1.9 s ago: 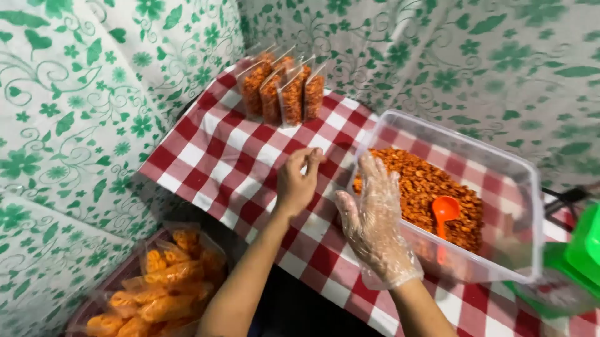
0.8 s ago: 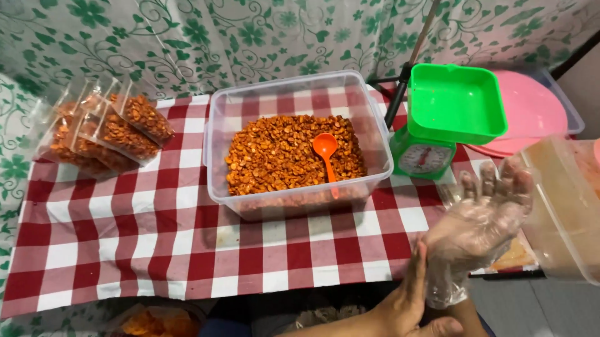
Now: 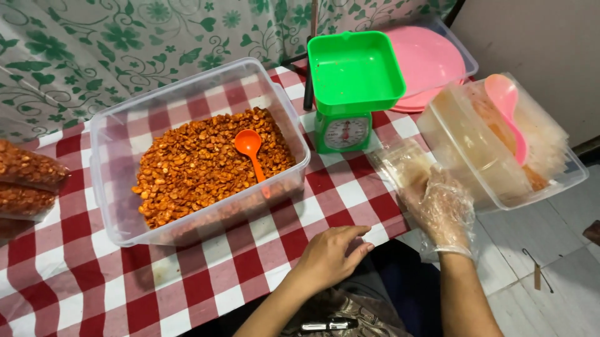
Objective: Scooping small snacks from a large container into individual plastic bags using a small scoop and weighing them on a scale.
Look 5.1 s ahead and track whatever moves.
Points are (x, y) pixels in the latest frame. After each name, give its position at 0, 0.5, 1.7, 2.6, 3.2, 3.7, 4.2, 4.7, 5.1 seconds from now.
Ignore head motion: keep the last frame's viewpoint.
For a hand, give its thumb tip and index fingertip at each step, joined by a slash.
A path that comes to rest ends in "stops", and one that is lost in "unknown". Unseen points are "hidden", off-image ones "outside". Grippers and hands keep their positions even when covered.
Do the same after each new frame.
clear plastic bag: (405, 168) (405, 167) (399, 186) (363, 199) (287, 235) (269, 244) (278, 255) (290, 249) (280, 252)
left hand: (371, 247)/(368, 229) (371, 243)/(367, 224) (357, 198)/(347, 189) (339, 194)/(350, 178) (292, 239)/(263, 206) (315, 247)/(264, 218) (328, 265)/(285, 224) (337, 278)/(296, 218) (332, 261)/(303, 212)
right hand: (403, 190)/(430, 177) (399, 186)/(433, 164) (461, 178)/(434, 176) (384, 210)/(371, 217) (309, 226)/(305, 225) (314, 241)/(300, 227) (309, 239)/(299, 237) (324, 229)/(313, 228) (315, 259)/(302, 235)

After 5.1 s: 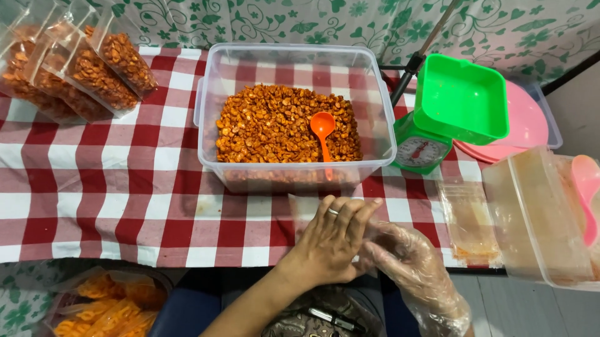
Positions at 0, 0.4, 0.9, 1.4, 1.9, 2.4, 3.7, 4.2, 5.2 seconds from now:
clear plastic bag: (333, 229) (331, 230) (324, 228) (338, 202) (347, 205) (343, 222) (350, 233) (351, 231) (340, 225)
left hand: (375, 258)/(376, 202) (368, 254)/(376, 207) (388, 247)/(400, 231) (313, 202)/(292, 176) (308, 196)/(304, 187) (301, 212)/(303, 215) (298, 228)/(295, 229) (303, 218)/(301, 205) (288, 225)/(297, 222)
right hand: (367, 248)/(361, 223) (377, 242)/(373, 228) (365, 243)/(361, 234) (376, 234)/(375, 212) (368, 232)/(370, 204) (374, 248)/(358, 212) (378, 260)/(377, 225) (378, 258)/(374, 220) (354, 255)/(356, 213)

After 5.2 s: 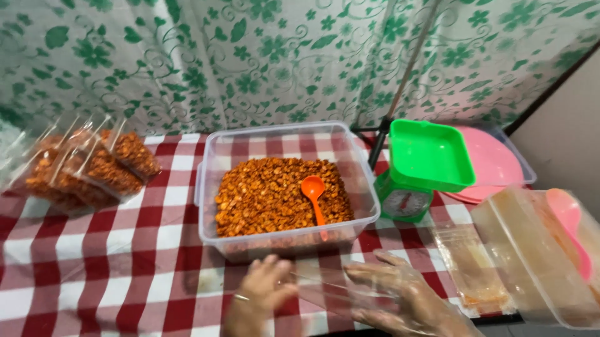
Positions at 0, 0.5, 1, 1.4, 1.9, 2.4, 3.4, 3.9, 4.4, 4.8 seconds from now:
orange plastic scoop: (314, 196) (314, 196) (314, 196) (313, 185) (310, 170) (315, 197) (305, 187) (299, 201) (330, 155) (288, 166)
clear plastic bag: (337, 288) (228, 249) (242, 161) (277, 173) (276, 175) (277, 177) (279, 171) (281, 176) (290, 179) (278, 176)
left hand: (287, 294)/(296, 290) (271, 262)/(254, 250) (275, 171)/(215, 136) (298, 187)/(259, 151) (297, 192)/(258, 151) (299, 195)/(255, 151) (298, 184)/(262, 134) (305, 187)/(269, 132) (303, 197)/(272, 155) (288, 194)/(258, 155)
right hand: (356, 319)/(350, 275) (260, 278)/(252, 237) (296, 216)/(313, 215) (330, 214)/(338, 213) (345, 200)/(356, 203) (335, 206)/(355, 212) (300, 178)/(320, 206) (303, 174)/(308, 195) (358, 129)/(352, 146) (300, 156)/(298, 155)

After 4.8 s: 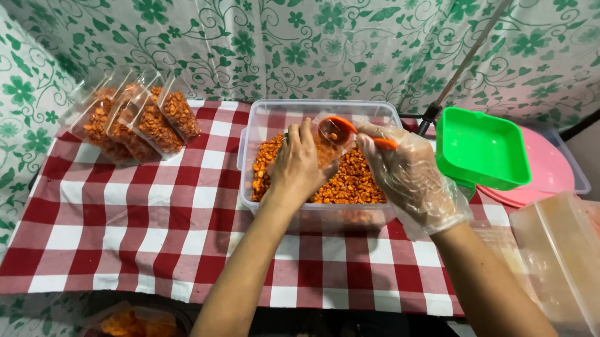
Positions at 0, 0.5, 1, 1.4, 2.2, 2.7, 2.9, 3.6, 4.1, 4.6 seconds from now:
orange plastic scoop: (352, 134) (375, 114) (356, 185) (349, 187) (348, 162) (375, 150) (390, 126) (347, 117) (357, 162) (358, 177)
left hand: (332, 167)/(307, 124) (334, 157)/(303, 118) (336, 165)/(311, 117) (338, 172)/(312, 123) (334, 163)/(297, 119) (336, 168)/(299, 121) (341, 172)/(306, 125) (340, 158)/(295, 127) stops
right hand: (361, 127)/(355, 127) (395, 125)/(385, 112) (357, 176)/(362, 179) (351, 176)/(379, 198) (331, 159)/(334, 195) (397, 136)/(382, 142) (428, 114)/(406, 120) (365, 142)/(356, 118) (372, 179)/(361, 166) (347, 180)/(353, 184)

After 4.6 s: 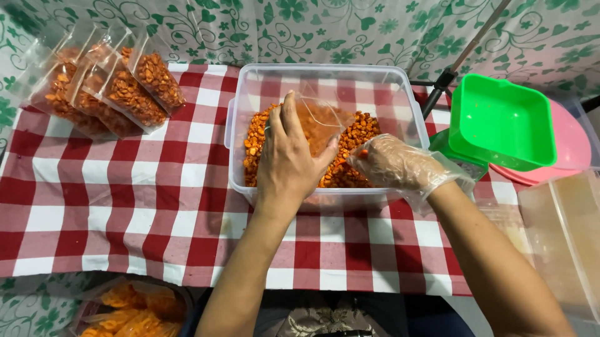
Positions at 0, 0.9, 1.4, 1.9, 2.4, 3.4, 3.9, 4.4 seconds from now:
orange plastic scoop: (362, 154) (361, 138) (396, 94) (356, 104) (373, 90) (334, 141) (352, 128) (381, 124)
clear plastic bag: (320, 126) (320, 127) (329, 130) (322, 123) (307, 121) (310, 120) (311, 124) (321, 129)
left hand: (334, 138)/(290, 93) (334, 145)/(290, 96) (341, 153)/(304, 99) (330, 142)/(292, 97) (330, 126)/(277, 94) (326, 132)/(276, 93) (331, 136)/(282, 94) (335, 149)/(297, 100)
right hand: (349, 157)/(356, 161) (378, 130)/(361, 135) (447, 81)/(418, 83) (367, 119)/(360, 91) (380, 105)/(370, 95) (326, 151)/(339, 154) (329, 137)/(334, 146) (403, 116)/(389, 120)

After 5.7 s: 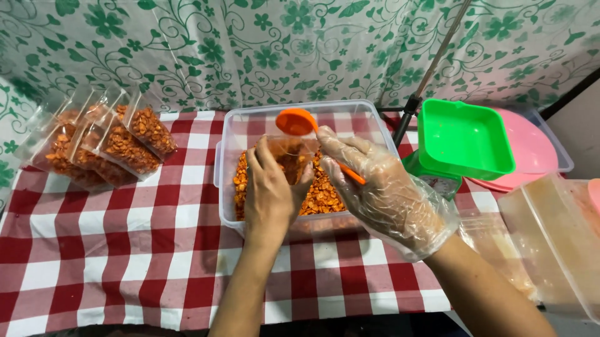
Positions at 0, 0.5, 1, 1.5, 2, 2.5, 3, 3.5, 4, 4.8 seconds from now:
orange plastic scoop: (311, 133) (347, 160) (339, 176) (332, 192) (344, 171) (375, 129) (351, 125) (314, 147) (346, 148) (338, 175)
clear plastic bag: (292, 159) (296, 160) (297, 166) (299, 164) (305, 164) (309, 162) (309, 162) (300, 160) (268, 154) (286, 153)
left hand: (304, 161)/(264, 137) (312, 173)/(274, 147) (314, 181)/(279, 151) (315, 179)/(281, 150) (317, 183)/(284, 148) (319, 178)/(288, 140) (318, 181)/(286, 141) (313, 170)/(273, 141) (287, 152)/(243, 140) (301, 163)/(257, 138)
right hand: (324, 159)/(310, 135) (343, 154)/(343, 147) (331, 189)/(350, 197) (339, 186)/(353, 191) (355, 156)/(345, 172) (407, 120)/(388, 125) (379, 114)/(362, 118) (332, 166)/(316, 151) (351, 159)/(341, 147) (337, 174)/(340, 175)

